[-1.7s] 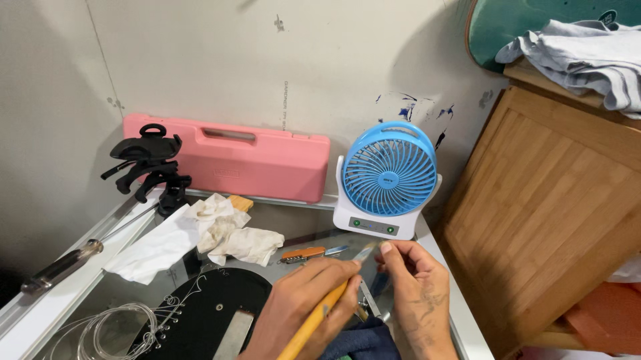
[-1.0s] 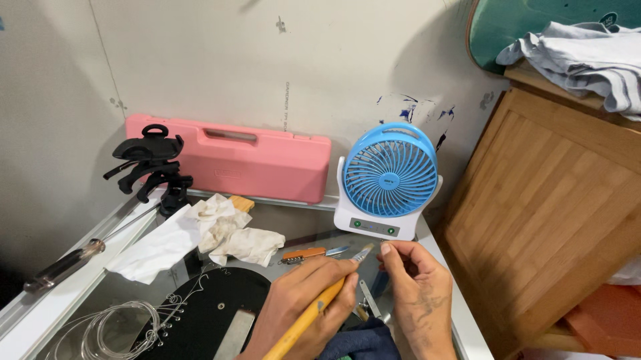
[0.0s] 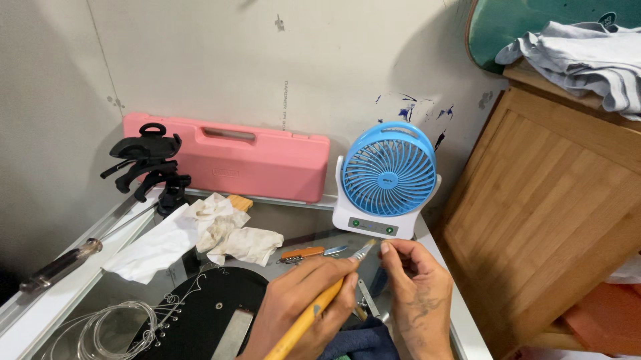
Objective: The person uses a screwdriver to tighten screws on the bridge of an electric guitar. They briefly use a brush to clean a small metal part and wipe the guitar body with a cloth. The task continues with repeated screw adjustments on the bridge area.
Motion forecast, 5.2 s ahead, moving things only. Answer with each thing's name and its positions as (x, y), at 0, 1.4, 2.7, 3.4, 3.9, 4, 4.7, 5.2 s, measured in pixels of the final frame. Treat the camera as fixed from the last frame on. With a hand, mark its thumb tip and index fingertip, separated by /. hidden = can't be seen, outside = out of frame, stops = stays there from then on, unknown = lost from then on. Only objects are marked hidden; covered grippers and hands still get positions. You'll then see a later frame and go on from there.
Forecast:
yellow-handled paintbrush: (314, 310) (320, 311) (315, 310) (319, 307) (313, 306) (309, 307) (289, 303) (262, 287)
left hand: (354, 283)/(353, 266) (356, 287)/(354, 268) (353, 284)/(349, 264) (357, 280)/(353, 261) (354, 276)/(349, 259) (351, 274)/(348, 257) (338, 270)/(337, 252) (328, 262)/(337, 254)

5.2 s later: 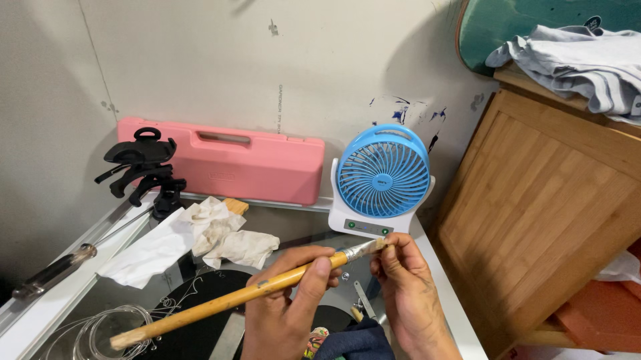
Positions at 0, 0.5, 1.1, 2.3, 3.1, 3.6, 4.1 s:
yellow-handled paintbrush: (255, 290) (269, 276) (444, 292) (394, 308) stops
small blue screwdriver: hidden hidden (275, 316) (275, 316) (209, 292) (193, 317) (207, 323)
tiny metal screw: (385, 242) (404, 241) hidden (307, 298) (224, 353) (219, 359) outside
left hand: (322, 264)/(330, 256) (319, 250)/(311, 237) (395, 281)/(399, 273) (261, 304)/(254, 300) (207, 280)/(209, 256) (186, 307)/(189, 281) (200, 321)/(203, 292)
right hand: (389, 247)/(382, 245) (416, 240)/(404, 244) (523, 284)/(532, 279) (314, 310)/(310, 300) (235, 357)/(235, 347) outside/(231, 352) outside/(240, 355)

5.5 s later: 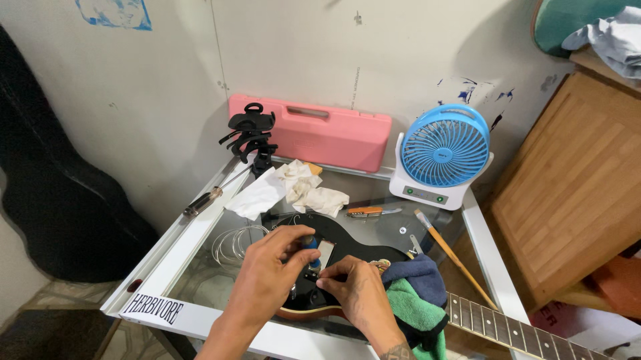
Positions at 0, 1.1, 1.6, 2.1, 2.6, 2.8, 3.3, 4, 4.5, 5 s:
small blue screwdriver: (312, 250) (327, 242) (325, 241) (325, 245) (325, 240) (323, 245) (324, 239) (322, 246) (320, 244) (326, 241)
left hand: (315, 253)/(310, 231) (329, 245)/(334, 225) (331, 246)/(333, 227) (332, 244)/(334, 226) (332, 241)/(334, 218) (330, 243)/(332, 223) (329, 239)/(329, 220) (329, 245)/(329, 226) (327, 238)/(328, 217) (333, 244)/(332, 223)
right hand: (320, 283)/(325, 278) (327, 279)/(326, 272) (322, 277)/(325, 271) (330, 271)/(329, 265) stops

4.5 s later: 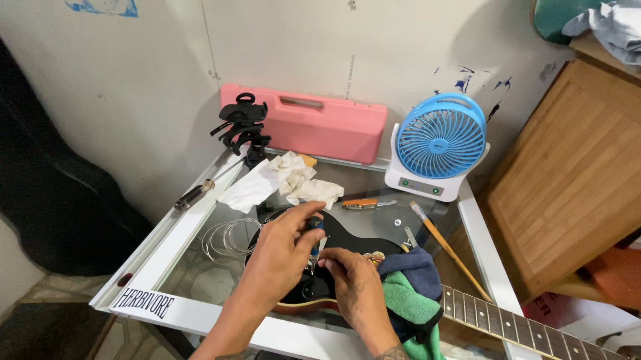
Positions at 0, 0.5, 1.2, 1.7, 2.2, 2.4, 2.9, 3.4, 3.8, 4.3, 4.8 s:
left hand: (321, 232)/(323, 211) (327, 238)/(326, 216) (319, 231)/(323, 210) (330, 239)/(330, 219) (320, 235)/(329, 219) (318, 235)/(333, 220) (309, 230)/(317, 212) (319, 237)/(328, 218) (316, 234)/(321, 215) (315, 235)/(324, 213) (324, 243)/(328, 223)
right hand: (329, 261)/(325, 257) (328, 262)/(324, 258) (329, 261)/(323, 257) (329, 262)/(327, 260) (322, 255)/(314, 237) (312, 260)/(312, 254) (316, 254)/(310, 234) (306, 266)/(311, 250) (304, 259)/(304, 248) (318, 258)/(310, 240) (308, 259)/(307, 251)

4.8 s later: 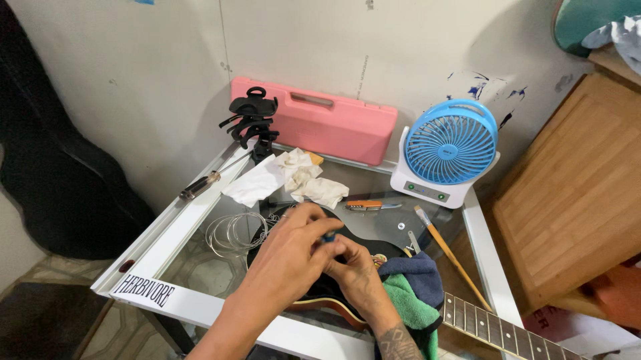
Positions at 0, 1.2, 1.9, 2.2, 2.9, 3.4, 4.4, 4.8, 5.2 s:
right hand: (312, 257)/(312, 249) (314, 257)/(309, 251) (316, 260)/(313, 251) (310, 261)/(315, 255) (317, 260)/(308, 252) (307, 263)/(325, 253) (306, 262)/(314, 252) stops

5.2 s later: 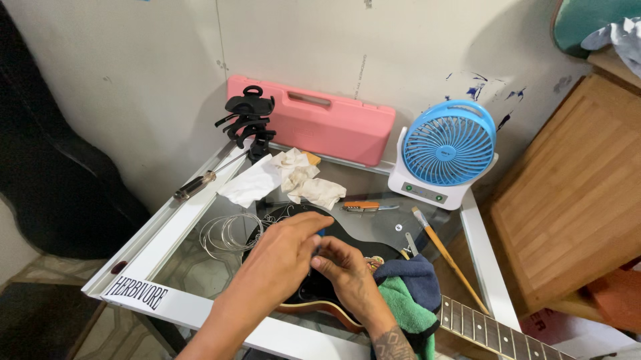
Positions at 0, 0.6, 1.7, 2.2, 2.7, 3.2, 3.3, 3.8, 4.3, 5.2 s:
small blue screwdriver: (319, 240) (315, 249) (315, 242) (321, 243) (319, 244) (290, 216) (289, 210) (281, 226) (268, 219) (234, 251)
navy and green cloth: (410, 297) (410, 297) (410, 297) (410, 297) (410, 297) (410, 297) (410, 297) (410, 297) (410, 297) (428, 289)
left hand: (320, 238)/(329, 219) (315, 239)/(319, 223) (319, 243)/(326, 224) (321, 244)/(329, 228) (316, 244)/(328, 231) (280, 203)/(275, 191) (274, 205)/(266, 200) (276, 238)/(262, 233) (265, 233)/(257, 216) (248, 247)/(241, 244)
right hand: (312, 263)/(308, 253) (304, 271)/(311, 254) (310, 265)/(303, 258) (307, 264)/(305, 257) (306, 266)/(305, 257) (340, 237)/(329, 227) (346, 235)/(334, 225) (350, 234)/(336, 224) (312, 254)/(313, 237) (436, 290)/(447, 289)

